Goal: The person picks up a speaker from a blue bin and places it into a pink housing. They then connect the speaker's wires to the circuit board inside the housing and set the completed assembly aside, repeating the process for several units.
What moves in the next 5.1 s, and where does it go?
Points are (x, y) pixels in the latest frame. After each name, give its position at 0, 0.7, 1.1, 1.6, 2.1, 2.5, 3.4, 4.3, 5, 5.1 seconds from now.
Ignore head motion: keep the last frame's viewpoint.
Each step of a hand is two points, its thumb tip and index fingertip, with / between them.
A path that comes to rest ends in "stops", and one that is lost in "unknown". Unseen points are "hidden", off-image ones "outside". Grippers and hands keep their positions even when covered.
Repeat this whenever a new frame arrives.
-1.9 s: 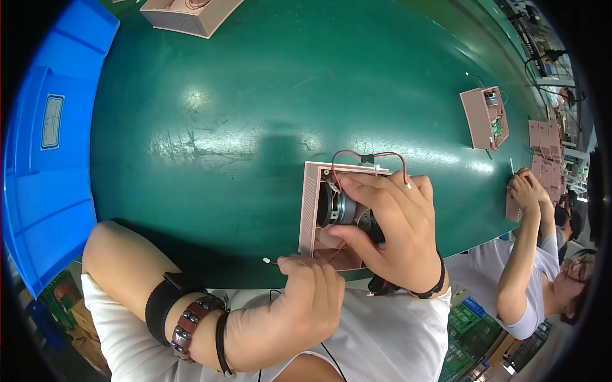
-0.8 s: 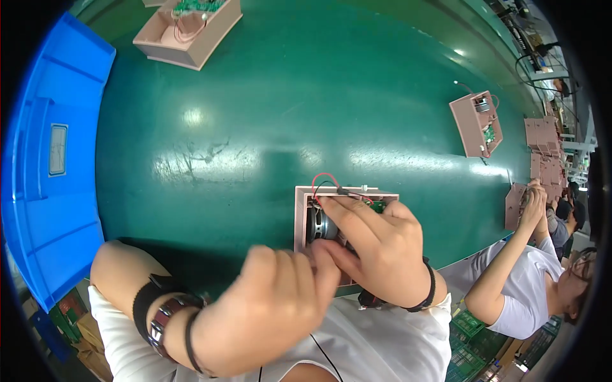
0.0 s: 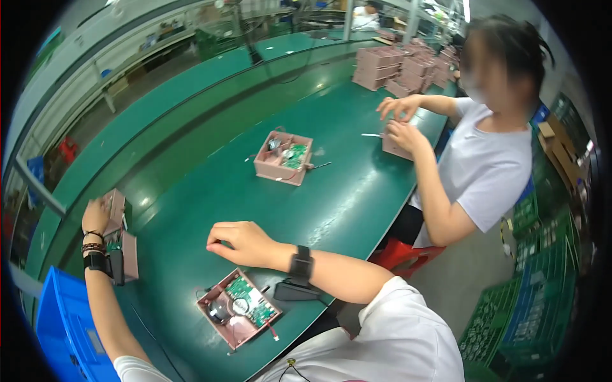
pink housing with circuit board: (112, 210) (137, 188) (174, 192) (133, 157) (179, 212) (172, 220) (168, 227) stops
left hand: (115, 203)/(112, 195) (132, 185)/(124, 184) (172, 195)/(164, 196) (129, 162)/(122, 170) (175, 218)/(167, 225) (175, 231)/(164, 232) (213, 290)/(206, 284) (219, 278)/(210, 266) (221, 282)/(212, 277) (210, 276)/(202, 270)
right hand: (218, 246)/(222, 243) (218, 226)/(224, 226) (223, 223)/(228, 223) (233, 224)/(235, 223) (235, 221)/(238, 220) (228, 266)/(222, 256) (227, 274)/(228, 271) (234, 264)/(222, 255) (238, 261)/(231, 263) (241, 257)/(234, 260)

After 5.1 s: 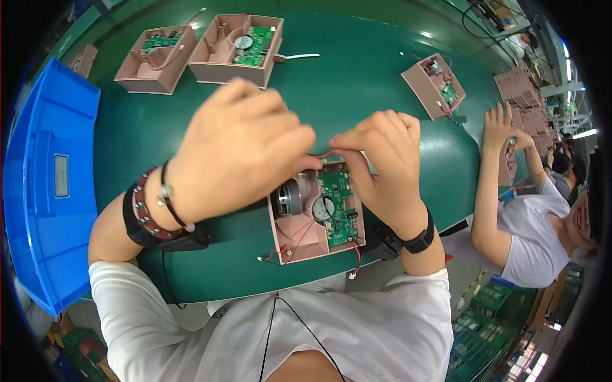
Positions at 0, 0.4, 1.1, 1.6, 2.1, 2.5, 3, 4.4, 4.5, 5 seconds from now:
pink housing with circuit board: (83, 61) (83, 61) (114, 44) outside (359, 47) (345, 47) stops
left hand: (291, 147)/(292, 135) (136, 8)/(123, 5) (116, 44)/(108, 37) outside (348, 67)/(348, 52) (303, 167)/(304, 142) (307, 186)/(325, 159) (302, 176)/(315, 161) (306, 181)/(316, 160) (301, 191)/(309, 176)
right hand: (347, 146)/(342, 146) (345, 148)/(344, 146) (320, 154)/(317, 157) (316, 159)/(322, 157) (322, 173)/(328, 170) (333, 170)/(335, 165) (342, 181)/(343, 173) (329, 198)/(331, 178) (324, 204)/(329, 181) (330, 188)/(331, 179)

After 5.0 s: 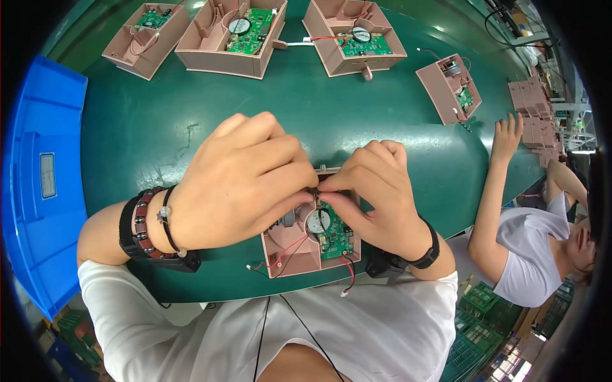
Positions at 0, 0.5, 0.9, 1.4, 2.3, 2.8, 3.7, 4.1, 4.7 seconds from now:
pink housing with circuit board: (312, 224) (312, 224) (312, 224) (302, 212) (429, 88) (463, 70) (481, 81) stops
round black speaker with wires: (286, 218) (286, 218) (286, 218) (277, 202) (428, 76) (466, 60) (480, 71) stops
pink housing with circuit board: (232, 36) (232, 36) (232, 36) (232, 36) (232, 36) (232, 36) (232, 36) (232, 36) (253, 31)
pink housing with circuit board: (146, 39) (146, 39) (146, 39) (146, 39) (146, 39) (146, 39) (146, 39) (146, 39) (175, 40)
pink housing with circuit board: (355, 36) (355, 36) (355, 36) (355, 36) (355, 36) (355, 36) (357, 96) (356, 81) (350, 76)
pink housing with circuit board: hidden hidden hidden hidden (45, 64) (45, 64) (109, 26) (117, 24) (133, 46)
left hand: (293, 198)/(302, 184) (292, 195)/(291, 184) (293, 193)/(296, 172) (284, 120)/(281, 99) (281, 126)/(286, 102) (273, 102)/(279, 82) (114, 20)/(108, 20) (114, 16)/(123, 8) (145, 30)/(138, 36)
right hand: (326, 195)/(327, 187) (326, 193)/(326, 185) (326, 192)/(328, 183) (301, 264)/(303, 257) (435, 115)/(437, 112) (467, 81)/(467, 73) (337, 130)/(343, 127) (330, 124)/(335, 116) (335, 108)/(334, 102)

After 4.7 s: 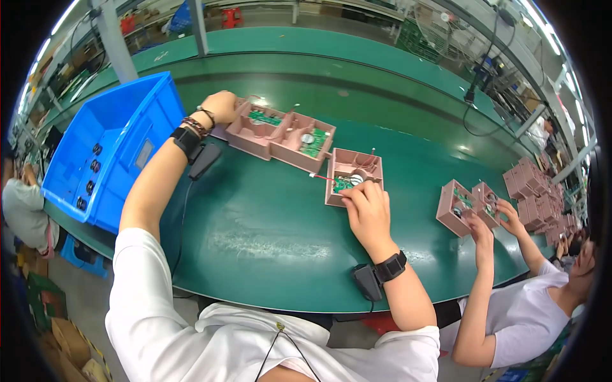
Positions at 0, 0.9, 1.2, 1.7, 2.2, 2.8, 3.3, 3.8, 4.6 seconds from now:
pink housing with circuit board: (355, 178) (365, 177) (367, 183) (356, 176) (351, 196) (317, 240) (317, 240) (318, 235) (330, 246)
pink housing with circuit board: (228, 119) (217, 129) stops
round black speaker with wires: hidden hidden hidden (61, 148) (105, 144) (319, 203) (326, 205) (379, 180) (362, 184)
left hand: (239, 112)/(232, 114) (91, 153)/(87, 148) (97, 186)/(95, 176) (63, 157)/(65, 136) (114, 153)/(106, 122) (309, 218)/(326, 181) (319, 204)/(328, 183) (309, 234)/(321, 221) (288, 266)/(281, 258)
right hand: (345, 200)/(345, 195) (374, 200)/(374, 195) (375, 206)/(381, 199) (363, 204)/(365, 196) (355, 219)/(355, 215) (325, 248)/(335, 217) (326, 220)/(331, 200) (381, 187)/(388, 168) (351, 200)/(372, 168)

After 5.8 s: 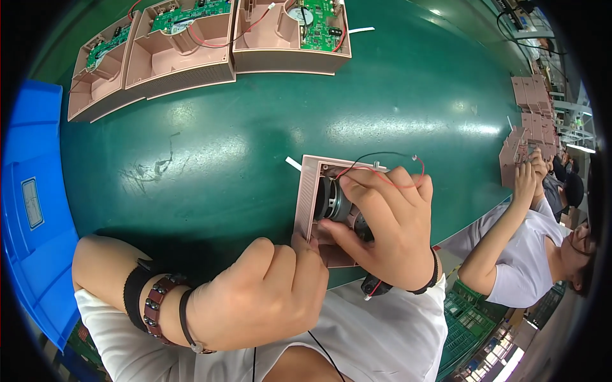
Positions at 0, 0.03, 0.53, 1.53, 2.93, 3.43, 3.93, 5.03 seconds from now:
round black speaker with wires: (332, 200) (332, 200) (331, 199) (338, 188) (330, 192) stops
left hand: (288, 263)/(287, 258) (288, 263)/(287, 258) (288, 264)/(294, 251) (306, 262)/(319, 197) (373, 189)/(381, 114) (391, 164)/(390, 125) (393, 160)/(380, 151) (389, 137)/(372, 149)
right hand: (332, 224)/(349, 182) (332, 224)/(348, 182) (332, 223)/(345, 181) (344, 223)/(350, 183) (397, 127)/(392, 105) (403, 131)/(415, 119) (408, 149)/(433, 156) (375, 177)/(380, 172)

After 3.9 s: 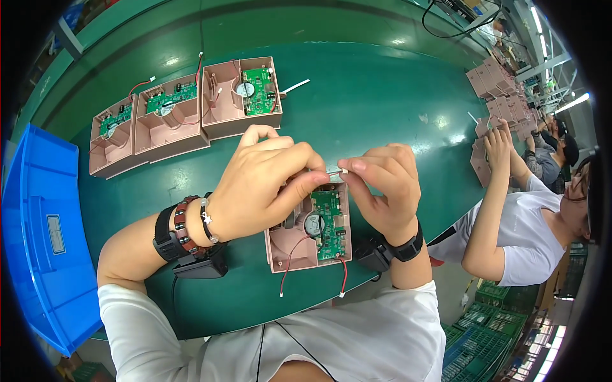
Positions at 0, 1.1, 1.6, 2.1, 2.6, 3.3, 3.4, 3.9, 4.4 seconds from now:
pink housing with circuit board: (309, 227) (305, 225) (307, 226) (308, 227) (307, 226) (307, 220) (307, 220) (306, 218) (310, 206)
round black speaker with wires: (287, 219) (287, 219) (287, 219) (287, 219) (287, 219) (287, 219) (287, 219) (284, 211) (290, 196)
left hand: (322, 179)/(313, 175) (311, 162)/(315, 177) (310, 161)/(312, 175) (310, 164)/(309, 177) (312, 166)/(302, 170) (284, 155)/(276, 138) (281, 149)/(272, 135) (184, 98)/(180, 95) (111, 78)/(115, 68)
right hand: (341, 169)/(347, 166) (328, 200)/(329, 194) (328, 200)/(326, 195) (331, 202)/(327, 199) (328, 185)/(324, 176) (319, 185)/(320, 164) (323, 184)/(321, 166) (324, 195)/(322, 176) (334, 178)/(333, 162)

